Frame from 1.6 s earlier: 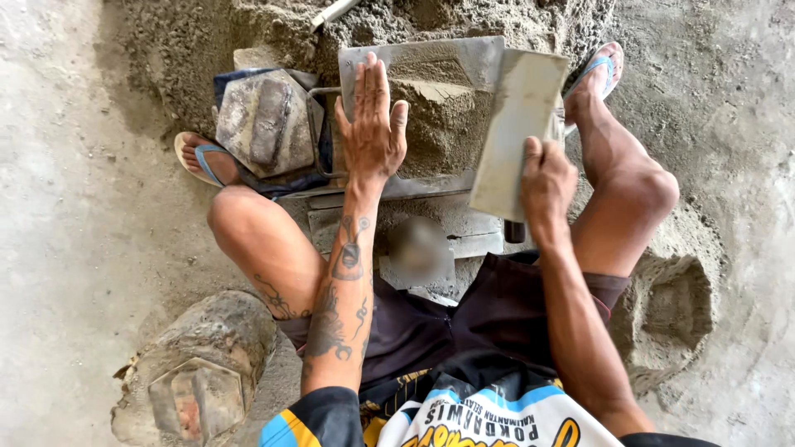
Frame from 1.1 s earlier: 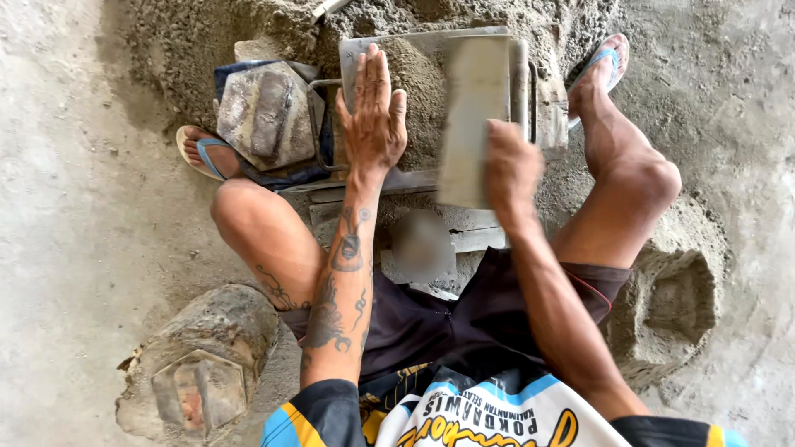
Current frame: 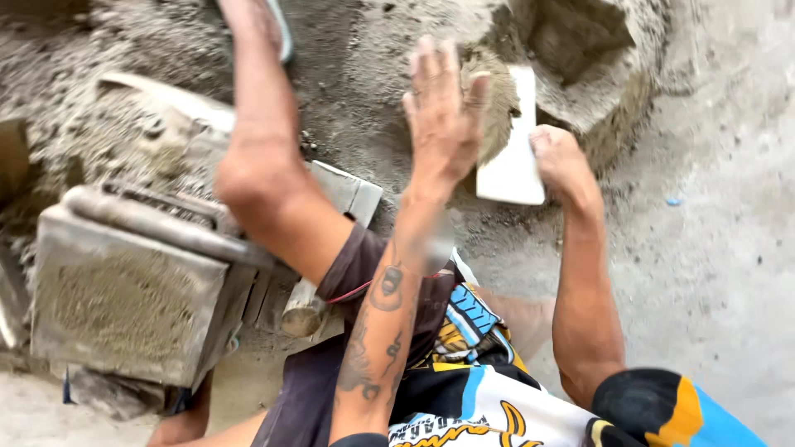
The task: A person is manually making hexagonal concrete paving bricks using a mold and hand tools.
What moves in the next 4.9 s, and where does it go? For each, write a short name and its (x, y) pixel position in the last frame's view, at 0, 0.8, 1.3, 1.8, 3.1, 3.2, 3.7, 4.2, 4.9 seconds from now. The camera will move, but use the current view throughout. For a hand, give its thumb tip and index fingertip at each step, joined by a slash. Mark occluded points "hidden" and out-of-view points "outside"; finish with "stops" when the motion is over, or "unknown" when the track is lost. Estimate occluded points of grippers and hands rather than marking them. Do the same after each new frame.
left hand: (480, 81)/(444, 39) (456, 119)/(423, 107) (122, 309)/(55, 189) (95, 373)/(54, 398) (31, 406)/(13, 363) (29, 430)/outside (46, 401)/outside (86, 391)/(51, 416) outside/(12, 414)
right hand: (535, 131)/(529, 152) (496, 157)/(492, 166) (232, 207)/(159, 209) (130, 300)/(132, 271) (31, 369)/(21, 350) (12, 344)/outside (58, 354)/(9, 297) (124, 323)/(81, 283) (47, 434)/(12, 387)

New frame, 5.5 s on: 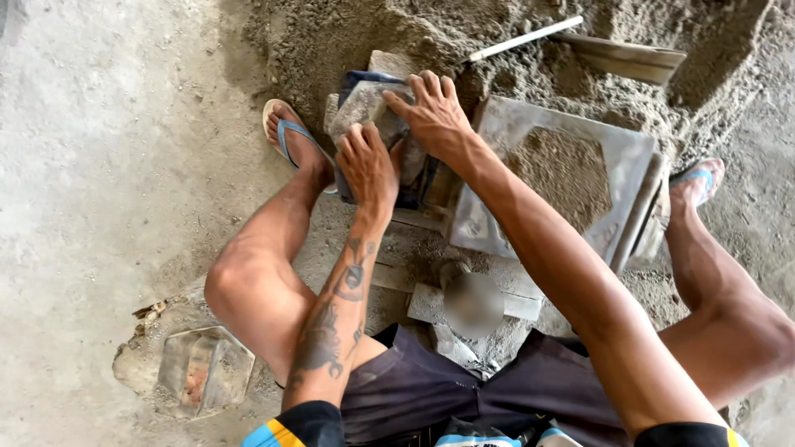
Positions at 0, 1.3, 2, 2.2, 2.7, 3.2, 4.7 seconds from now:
hexagonal metal press lid: (383, 130) (563, 201) (556, 194) (552, 191) (547, 197) stops
thick metal rod: (637, 211) (637, 211) (637, 211) (637, 211) (630, 248) (564, 237) (586, 260)
left hand: (406, 141)/(371, 131) (553, 225)/(566, 180) (550, 218)/(560, 175) (554, 218)/(556, 174) (499, 166)/(427, 126) (499, 166)/(425, 122) (472, 175)/(415, 125)
right hand: (428, 117)/(386, 89) (566, 229)/(606, 197) (560, 221)/(591, 188) (558, 216)/(587, 181) (644, 260)/(607, 282) (576, 249)/(545, 289) (588, 278)/(558, 319)

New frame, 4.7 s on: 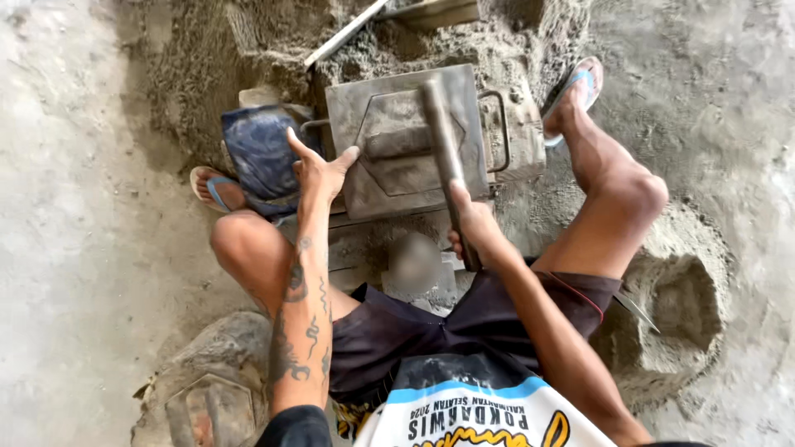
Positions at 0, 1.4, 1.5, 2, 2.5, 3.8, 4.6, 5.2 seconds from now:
square metal mold with handles: (407, 142) (407, 142) (407, 142) (407, 142) (407, 142) (427, 225) (418, 246) (410, 236)
hexagonal metal press lid: (407, 142) (407, 142) (407, 142) (407, 142) (407, 142) (429, 227) (423, 263) (423, 263)
thick metal rod: (450, 169) (425, 154) (430, 168) (483, 176) (538, 117) (523, 119) stops
left hand: (353, 147)/(289, 127) (354, 146)/(290, 129) (357, 146)/(293, 131) (355, 138)/(295, 129) (350, 136)/(296, 122) (330, 215)/(341, 225) (335, 245)/(351, 252) (341, 214)/(339, 223)
right hand: (453, 181)/(451, 226) (431, 182)/(429, 220) (436, 178)/(433, 220) (498, 181)/(480, 228) (531, 147)/(521, 174) (320, 244)/(336, 261) (471, 206)/(476, 218) (462, 210)/(473, 205)

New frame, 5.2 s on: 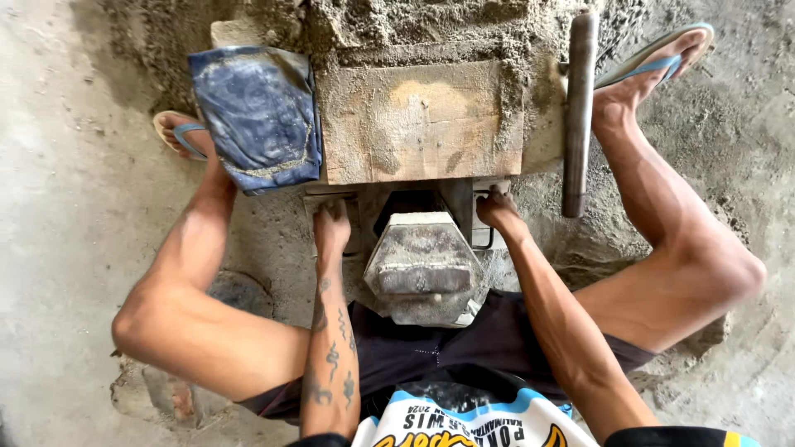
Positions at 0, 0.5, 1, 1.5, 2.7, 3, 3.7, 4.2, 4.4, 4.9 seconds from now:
square metal mold with handles: (415, 226) (415, 228) (415, 228) (415, 228) (411, 243) (411, 222) (411, 222) hidden hidden hidden
hexagonal metal press lid: (424, 273) (424, 260) (425, 258) (415, 265) (251, 102) (251, 102) (251, 102) (251, 102) hidden hidden
hexagonal concrete brick: hidden hidden hidden hidden (414, 277) (414, 277) (400, 266) hidden hidden hidden
left hand: (338, 199)/(336, 205) (434, 294)/(420, 256) (437, 300)/(432, 260) (423, 301)/(414, 261) (305, 253)/(319, 253) (335, 207)/(345, 202) (330, 221)/(374, 225) outside unknown
right hand: (476, 199)/(489, 192) (449, 271)/(439, 245) (436, 295)/(440, 254) (434, 295)/(427, 255) (466, 173)/(455, 162) (507, 202)/(502, 196) (488, 208)/(467, 221) outside unknown

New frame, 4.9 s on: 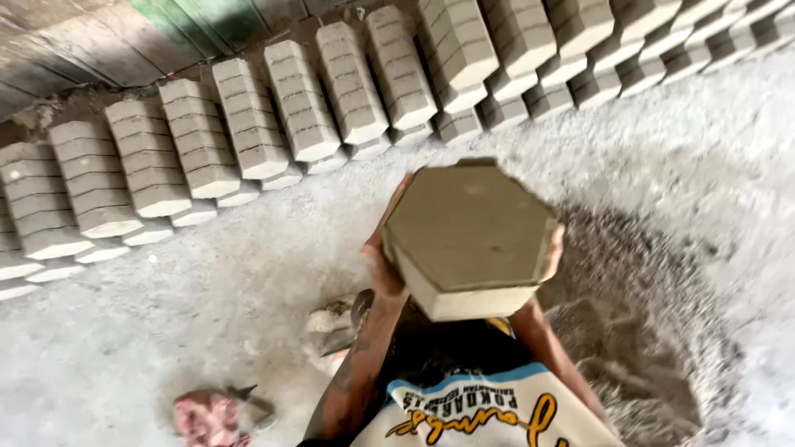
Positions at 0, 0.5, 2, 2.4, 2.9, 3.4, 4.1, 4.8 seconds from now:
hexagonal concrete brick: (470, 236) (425, 78) (385, 3) (386, 12) (387, 16) (388, 18) (385, 24) (385, 24)
flat hexagonal base plate: hidden hidden (393, 32) (393, 35) (393, 37) (394, 37) (395, 41) (397, 99)
left hand: (373, 239)/(411, 188) (339, 96)/(369, 72) (361, 19)/(370, 20) (360, 21)/(372, 27) (360, 23)/(372, 31) (361, 20)/(372, 31) (363, 36)/(369, 48) (372, 74)/(372, 99)
right hand: (523, 240)/(480, 221) (486, 107)/(464, 104) (414, 1)/(403, 11) (415, 9)/(404, 14) (413, 9)/(405, 19) (416, 10)/(407, 16) (420, 13)/(428, 28) (410, 72)/(421, 104)

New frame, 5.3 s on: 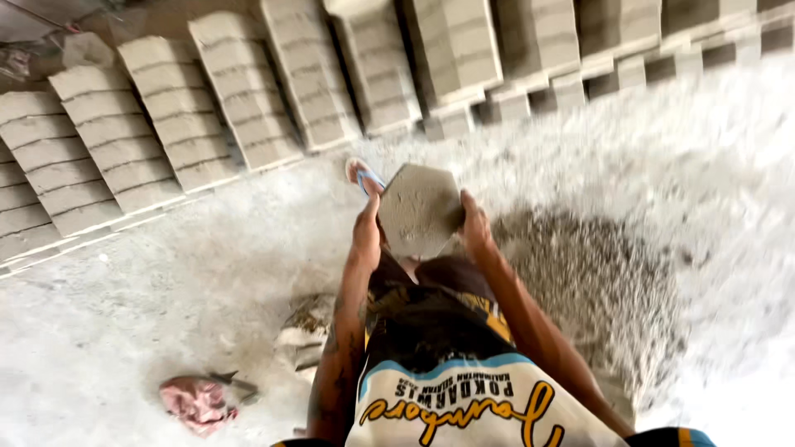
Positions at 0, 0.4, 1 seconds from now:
flat hexagonal base plate: (420, 211) (454, 313) (437, 412)
left hand: (384, 191)/(386, 189) (424, 294)/(416, 290) (408, 373)/(408, 378)
right hand: (456, 184)/(452, 193) (499, 306)/(486, 311) (488, 426)/(472, 412)

